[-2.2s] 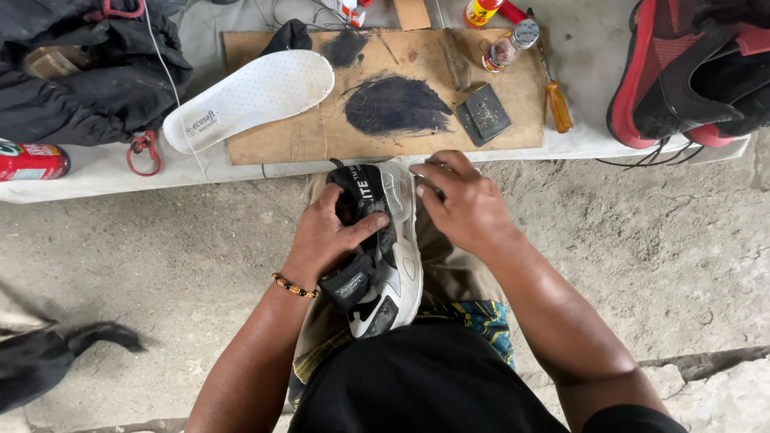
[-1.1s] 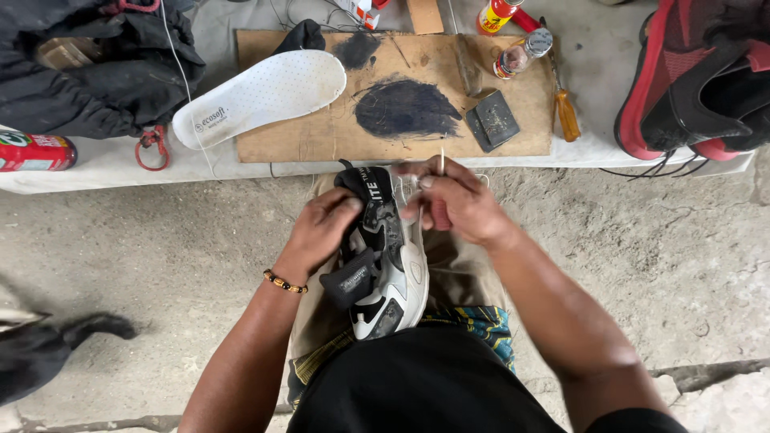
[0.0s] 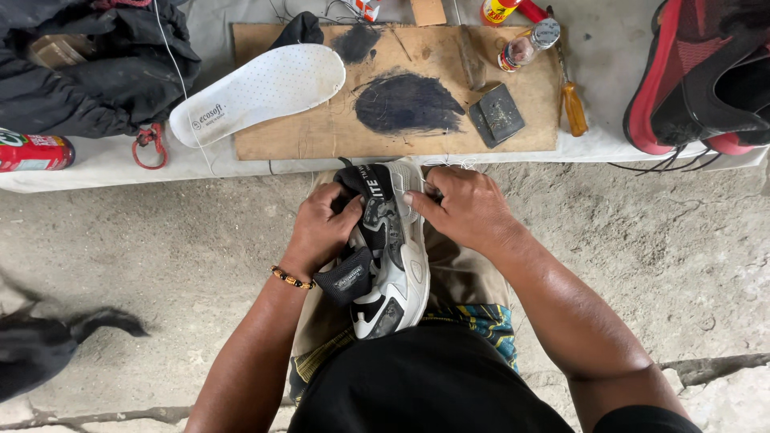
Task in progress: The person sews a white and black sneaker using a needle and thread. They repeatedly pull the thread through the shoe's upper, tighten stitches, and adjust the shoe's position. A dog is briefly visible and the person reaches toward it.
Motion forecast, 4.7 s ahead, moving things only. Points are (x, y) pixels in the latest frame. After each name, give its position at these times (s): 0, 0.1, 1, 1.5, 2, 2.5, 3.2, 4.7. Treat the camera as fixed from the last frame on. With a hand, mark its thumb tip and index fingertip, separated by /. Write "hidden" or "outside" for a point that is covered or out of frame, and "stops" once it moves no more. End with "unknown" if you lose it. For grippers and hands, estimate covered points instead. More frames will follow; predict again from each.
dark-handled stitching needle: (431, 191) (430, 192) (487, 189) (523, 178) (498, 195) (448, 220) (446, 226) (469, 210)
white thread: (448, 165) (447, 166) (440, 175) (458, 182) (452, 178) (455, 179) (455, 179) (435, 203)
left hand: (361, 197)/(350, 202) (360, 196)/(352, 204) (343, 186)/(342, 196) (319, 188)/(319, 181) (361, 191)/(343, 191) (383, 225)/(359, 206) (396, 218)/(384, 212) (395, 220)/(383, 216)
right hand: (411, 196)/(435, 195) (409, 194)/(432, 195) (456, 189)/(459, 186) (494, 174)/(501, 171) (484, 195)/(476, 174) (423, 223)/(427, 193) (418, 230)/(423, 191) (443, 212)/(448, 204)

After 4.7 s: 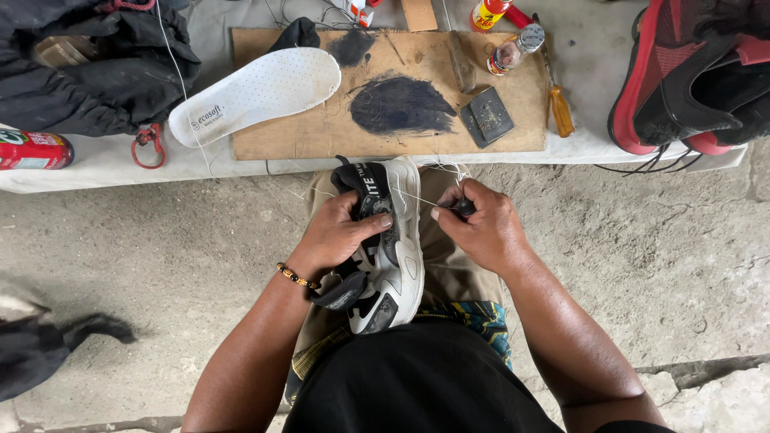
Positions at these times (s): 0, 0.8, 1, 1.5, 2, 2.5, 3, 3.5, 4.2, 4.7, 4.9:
dark-handled stitching needle: (461, 208) (474, 198) (474, 197) (472, 197) (474, 199) (473, 199) (470, 199) (467, 196) (459, 197) stops
white thread: (428, 201) (429, 193) (429, 192) (429, 192) (432, 193) (431, 200) (430, 200) (429, 198) (430, 181) (432, 173) (433, 172)
black drawstring bag: (88, 66) (88, 66) (88, 66) (88, 66) (88, 66) (88, 66) (88, 66) (88, 66) (88, 66) (55, 19) (58, 21)
left hand: (389, 218)/(378, 214) (379, 221)/(371, 216) (379, 221)/(372, 216) (379, 221)/(371, 216) (384, 220)/(375, 214) (387, 217)/(378, 209) (391, 218)/(380, 212) (390, 219)/(380, 213) (315, 174)/(314, 162) (91, 44)/(98, 35) (77, 27)/(86, 3)
right hand: (435, 210)/(441, 203) (451, 195)/(453, 187) (451, 194)/(452, 185) (455, 194)/(450, 187) (454, 196)/(450, 187) (453, 193)/(448, 184) (452, 195)/(447, 185) (450, 193)/(449, 174) (443, 198)/(443, 180) stops

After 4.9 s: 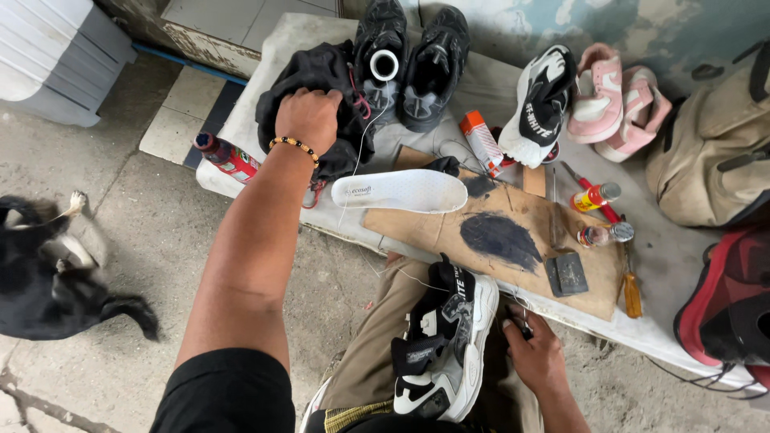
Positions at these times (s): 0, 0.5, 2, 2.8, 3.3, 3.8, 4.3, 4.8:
black drawstring bag: (313, 111) (314, 113) (311, 121) (310, 114) (316, 118) (299, 119) (309, 118) (327, 146)
left hand: (319, 117)/(331, 107) (341, 72)/(326, 96) (360, 206)/(354, 177) (347, 170)/(336, 158) (372, 155)/(371, 148) (336, 88)/(339, 98) (363, 129)/(357, 144) (442, 272)/(427, 292)

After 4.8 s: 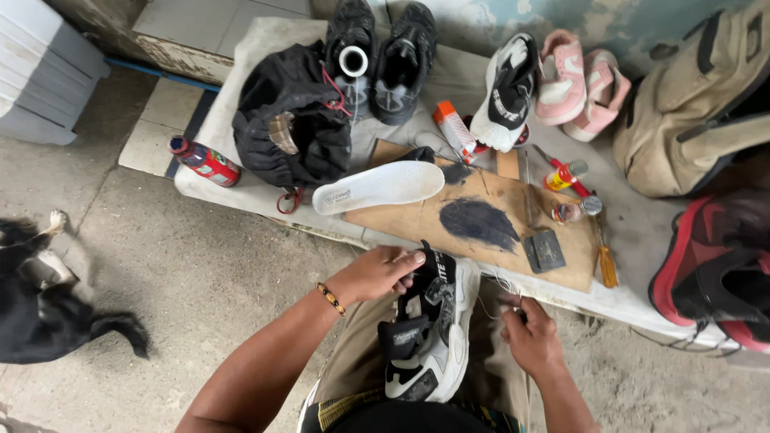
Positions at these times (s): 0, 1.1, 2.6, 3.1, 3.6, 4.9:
white and black sneaker: (432, 325) (427, 334) (427, 338) stops
dark-handled stitching needle: (520, 313) (503, 314) (493, 309) hidden hidden hidden
white thread: (500, 289) (507, 273) (507, 273) (507, 273) (507, 273) hidden
left hand: (424, 255)/(412, 277) (462, 301)/(448, 298) (459, 298)/(445, 293) (455, 299)/(444, 291) stops
right hand: (507, 311)/(500, 303) (487, 314)/(483, 293) (483, 305)/(476, 291) (481, 299)/(483, 304) (478, 297)/(476, 297) (472, 296)/(467, 289)

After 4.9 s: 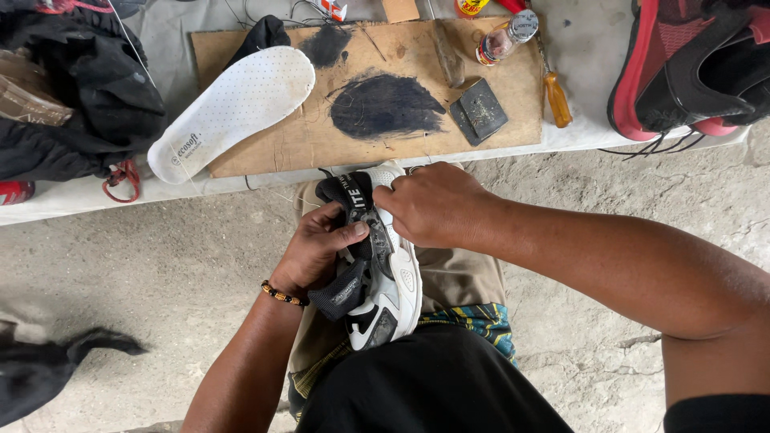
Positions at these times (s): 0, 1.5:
left hand: (371, 224)/(361, 218) (340, 215)/(337, 210)

